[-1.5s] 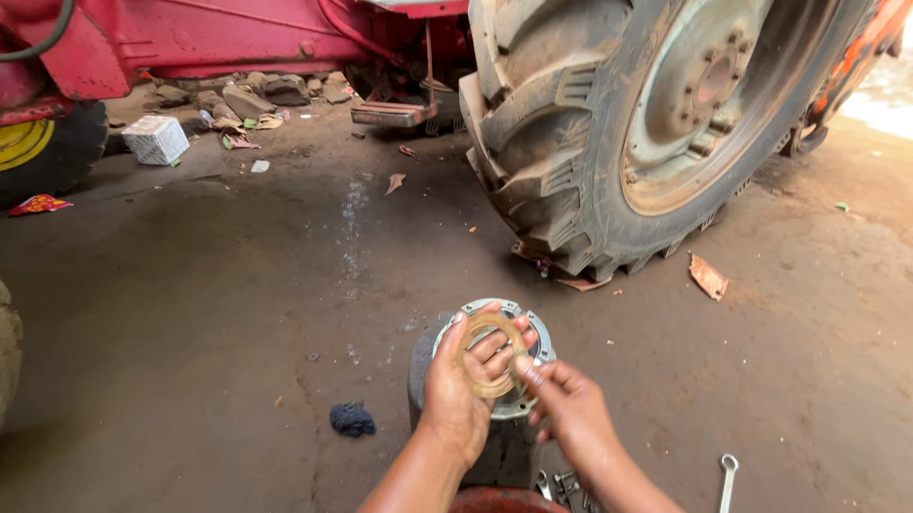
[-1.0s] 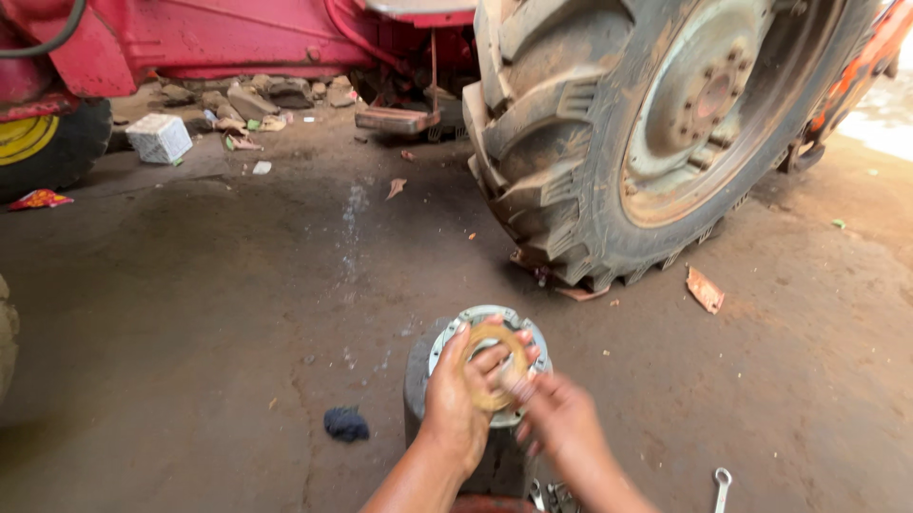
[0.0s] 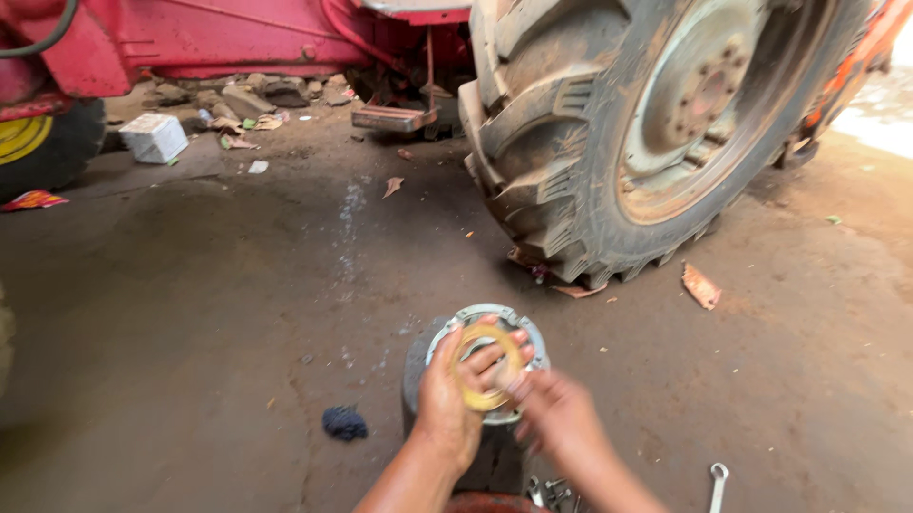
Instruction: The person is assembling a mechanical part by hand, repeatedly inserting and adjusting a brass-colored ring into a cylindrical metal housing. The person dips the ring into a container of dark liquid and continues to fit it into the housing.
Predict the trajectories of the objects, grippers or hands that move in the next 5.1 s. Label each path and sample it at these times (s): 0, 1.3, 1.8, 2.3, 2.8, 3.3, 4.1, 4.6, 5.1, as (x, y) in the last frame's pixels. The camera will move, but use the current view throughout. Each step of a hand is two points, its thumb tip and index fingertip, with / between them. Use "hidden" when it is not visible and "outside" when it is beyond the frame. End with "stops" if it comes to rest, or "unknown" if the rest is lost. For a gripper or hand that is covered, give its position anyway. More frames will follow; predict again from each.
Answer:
brass ring washer: (485, 366) (489, 369) (490, 373) (493, 364) (489, 362) (492, 366) (493, 363) (510, 382) (505, 379)
small piece of sandpaper: (506, 380) (511, 383) (516, 372) (519, 371) (518, 373) (519, 371) (519, 374) (536, 373) (533, 369)
right hand: (517, 378)/(516, 392) (518, 378)/(510, 394) (519, 377)/(509, 395) (518, 381)/(512, 398) (518, 380)/(510, 389) (516, 377)/(509, 383) (516, 383)/(506, 402) (544, 368)/(537, 379) (542, 359)/(530, 371)

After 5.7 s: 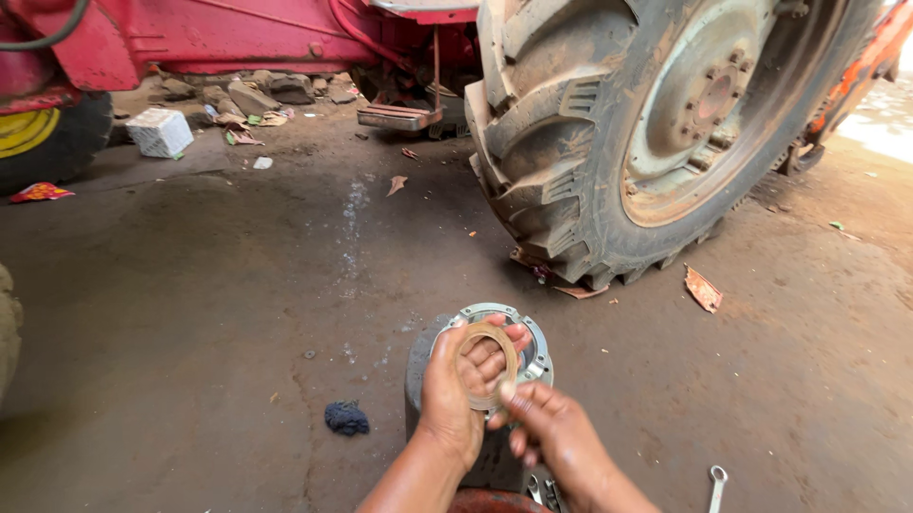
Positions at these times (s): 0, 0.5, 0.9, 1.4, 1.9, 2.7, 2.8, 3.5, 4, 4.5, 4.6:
small piece of sandpaper: (502, 392) (501, 394) (510, 358) (516, 361) (523, 360) (501, 386) (521, 378) (530, 361) (525, 369) (518, 373) (498, 408)
right hand: (515, 381)/(510, 398) (512, 388)/(510, 410) (517, 366)/(507, 388) (521, 371)/(511, 394) (527, 365)/(514, 390) (521, 377)/(511, 387) (524, 373)/(518, 389) (527, 365)/(524, 395) (530, 377)/(521, 393) (519, 378)/(514, 400) (512, 389)/(505, 408)

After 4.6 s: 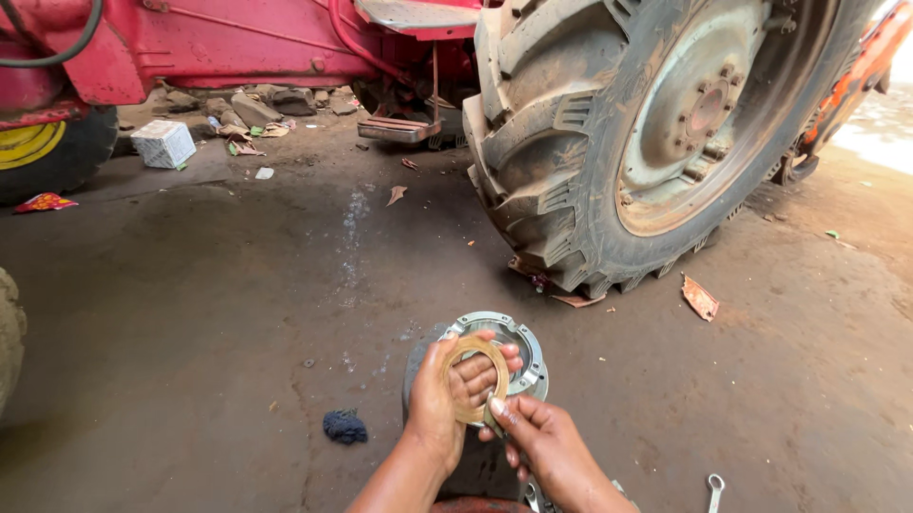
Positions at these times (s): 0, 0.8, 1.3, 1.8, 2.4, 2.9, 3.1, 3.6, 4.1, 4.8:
brass ring washer: (474, 379) (472, 373) (473, 377) (479, 378) (478, 375) (475, 371) (488, 360) (495, 384) (470, 380) (475, 379)
small piece of sandpaper: (492, 413) (489, 403) (503, 380) (508, 378) (502, 385) (498, 384) (513, 368) (513, 366) (488, 417) (499, 395)
left hand: (450, 336)/(495, 334) (445, 332)/(490, 329) (449, 335)/(490, 334) (456, 338)/(493, 337) (452, 332)/(498, 332) (445, 327)/(489, 325) (450, 327)/(492, 322) (470, 339)/(517, 343) (445, 336)/(487, 337) (451, 337)/(490, 336)
right hand: (506, 394)/(499, 413) (509, 395)/(501, 410) (511, 384)/(514, 409) (513, 385)/(510, 408) (512, 386)/(507, 409) (507, 387)/(497, 403) (524, 375)/(510, 383) (525, 363)/(510, 375) (505, 403)/(494, 420) (512, 394)/(506, 415)

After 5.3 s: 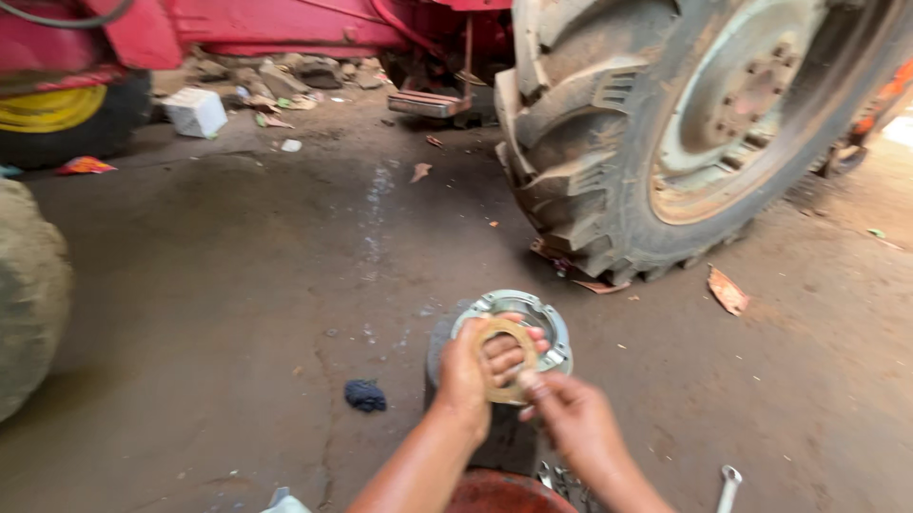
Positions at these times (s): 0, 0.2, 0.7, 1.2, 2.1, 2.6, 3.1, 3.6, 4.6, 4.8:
small piece of sandpaper: (525, 382) (541, 366) (524, 386) (509, 393) (536, 356) (529, 366) (522, 376) (506, 386) (505, 393) (505, 395)
right hand: (537, 376)/(528, 389) (537, 370)/(533, 392) (529, 386)/(524, 402) (530, 378)/(527, 399) (534, 362)/(544, 395) (528, 378)/(529, 402) (525, 382)/(524, 397) (521, 379)/(525, 403) (525, 386)/(529, 399) (517, 380)/(535, 409)

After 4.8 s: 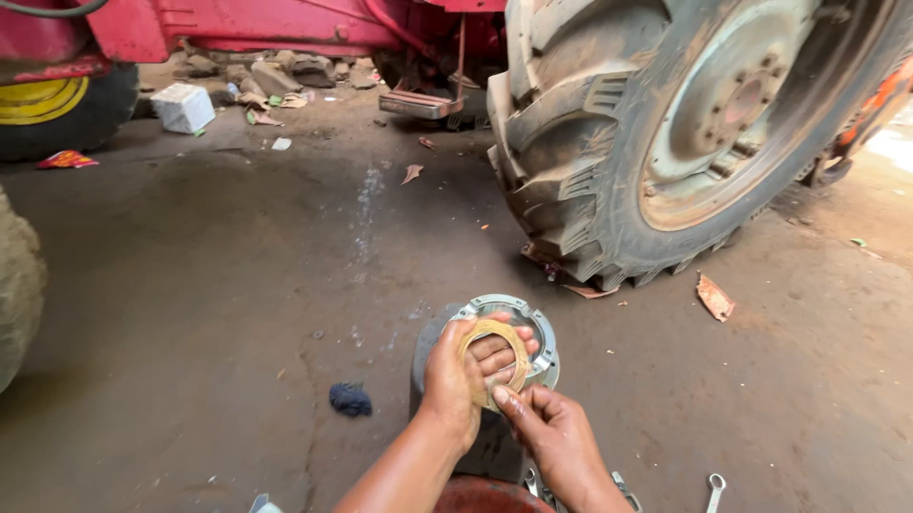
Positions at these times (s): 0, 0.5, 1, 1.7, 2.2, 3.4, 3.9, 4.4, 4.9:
small piece of sandpaper: (496, 396) (497, 389) (516, 369) (518, 381) (506, 387) (501, 403) (493, 403) (488, 405) (510, 388)
left hand: (469, 318)/(507, 315) (462, 320)/(502, 318) (456, 316)/(500, 305) (468, 304)/(507, 323) (455, 299)/(495, 318) (454, 297)/(496, 315) (456, 299)/(497, 319) (452, 300)/(495, 321) (450, 305)/(495, 321)
right hand: (509, 381)/(526, 411) (513, 388)/(511, 399) (530, 372)/(519, 380) (531, 367)/(519, 369) (519, 383)/(517, 397) (518, 395)/(515, 400) (509, 390)/(524, 413) (510, 396)/(515, 413) (521, 392)/(520, 404)

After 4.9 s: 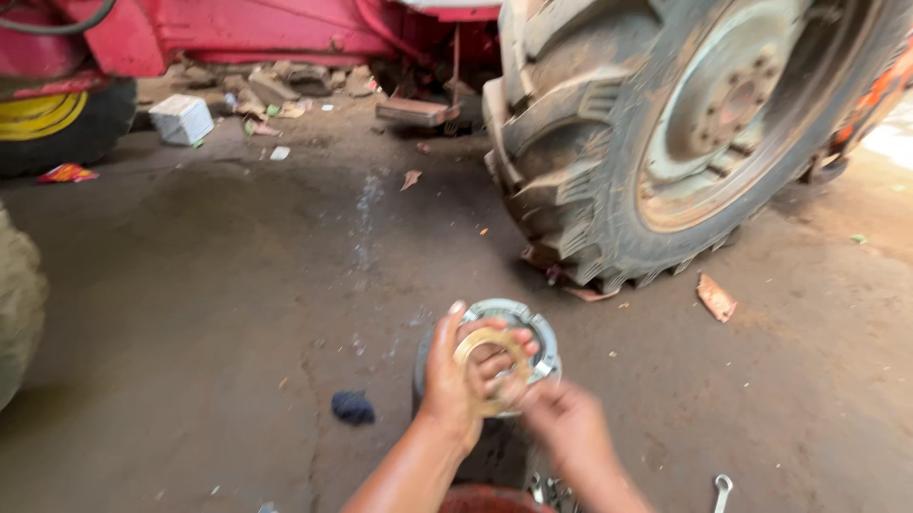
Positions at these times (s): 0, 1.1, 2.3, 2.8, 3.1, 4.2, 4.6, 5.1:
brass ring washer: (491, 372) (490, 378) (487, 371) (485, 373) (497, 371) (525, 370) (535, 367) (498, 349)
small piece of sandpaper: (514, 393) (501, 416) (492, 415) (510, 393) (529, 378) (556, 380) (559, 348) (528, 376)
left hand: (453, 311)/(498, 326) (456, 308)/(501, 330) (447, 307)/(496, 327) (448, 313)/(497, 330) (450, 311)/(497, 331) (484, 305)/(535, 315) (512, 323)/(542, 328) (473, 297)/(515, 302)
right hand: (525, 397)/(524, 409) (512, 400)/(516, 421) (511, 410)/(503, 411) (517, 397)/(518, 412) (527, 383)/(521, 406) (557, 372)/(561, 395) (562, 342)/(557, 364) (537, 364)/(532, 390)

